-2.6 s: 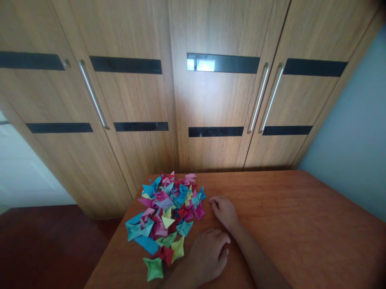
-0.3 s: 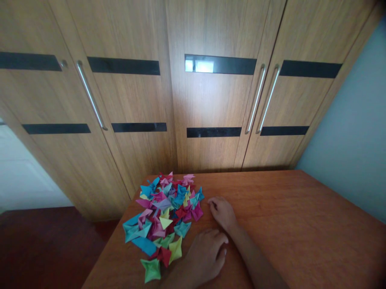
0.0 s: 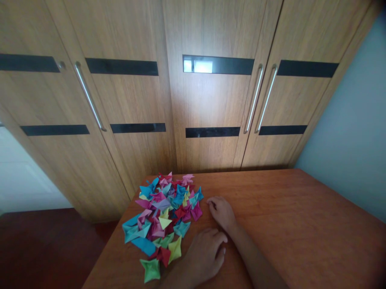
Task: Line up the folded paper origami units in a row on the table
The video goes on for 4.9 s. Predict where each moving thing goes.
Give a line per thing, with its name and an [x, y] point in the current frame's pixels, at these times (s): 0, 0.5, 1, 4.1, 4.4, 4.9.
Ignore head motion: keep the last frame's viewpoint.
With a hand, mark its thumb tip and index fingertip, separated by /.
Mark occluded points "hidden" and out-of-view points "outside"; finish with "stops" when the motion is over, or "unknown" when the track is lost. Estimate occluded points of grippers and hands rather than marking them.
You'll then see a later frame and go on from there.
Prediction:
light green origami unit: [151, 270] [151, 270] [151, 270] [162, 243] [207, 198] [215, 195]
left hand: [222, 250]/[228, 244] [222, 250]/[228, 245] [222, 250]/[228, 245] [153, 253]/[149, 245] [198, 203]/[201, 201] [210, 199]/[212, 197]
right hand: [212, 203]/[206, 205] [212, 203]/[207, 204] [212, 203]/[206, 203] [212, 201]/[208, 201] [220, 190]/[214, 190] [221, 190]/[218, 190]

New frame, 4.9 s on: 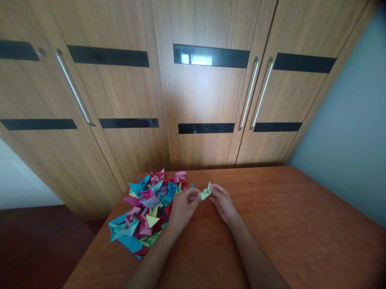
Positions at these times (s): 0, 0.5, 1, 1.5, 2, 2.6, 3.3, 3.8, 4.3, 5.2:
light green origami unit: [206, 193] [201, 171] [201, 172] [200, 173] [200, 172] [200, 173] hidden hidden [198, 173] [198, 173]
left hand: [200, 196]/[202, 194] [199, 174]/[201, 175] [201, 174]/[199, 172] [200, 174]/[199, 171] [198, 176]/[197, 170] [200, 176]/[199, 173] unknown
right hand: [212, 187]/[209, 188] [212, 186]/[210, 185] [206, 192]/[201, 191] [206, 193]/[201, 192] [206, 193]/[201, 191] [205, 196]/[199, 193] [204, 196]/[199, 196] [205, 196]/[199, 197] [204, 198]/[198, 197] [196, 206]/[190, 206]

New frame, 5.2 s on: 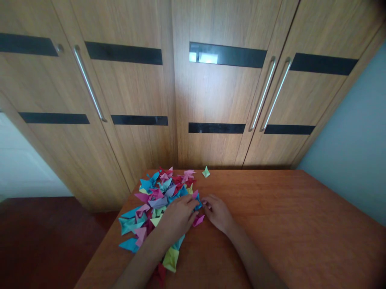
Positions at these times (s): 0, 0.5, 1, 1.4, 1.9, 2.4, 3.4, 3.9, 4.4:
magenta origami unit: [199, 219] [197, 219] [204, 204] [212, 204] [216, 171] stops
left hand: [195, 213]/[199, 208] [189, 217]/[193, 216] [196, 206]/[201, 203] [204, 209]/[208, 207] [214, 172]/[214, 174] [216, 171]/[216, 174] [215, 172]/[214, 174] [217, 172]/[216, 175] [215, 169]/[216, 169]
right hand: [206, 206]/[200, 205] [203, 216]/[201, 218] [212, 195]/[209, 198] [215, 192]/[211, 194] [216, 196]/[212, 192] [215, 197]/[210, 194] stops

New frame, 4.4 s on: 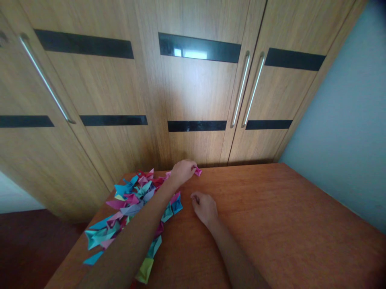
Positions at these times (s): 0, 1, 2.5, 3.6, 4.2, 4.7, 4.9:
red origami unit: hidden hidden [191, 200] [208, 170] stops
right hand: [196, 199]/[191, 197] [192, 207]/[188, 206] [196, 191]/[192, 194] [200, 196]/[196, 195] stops

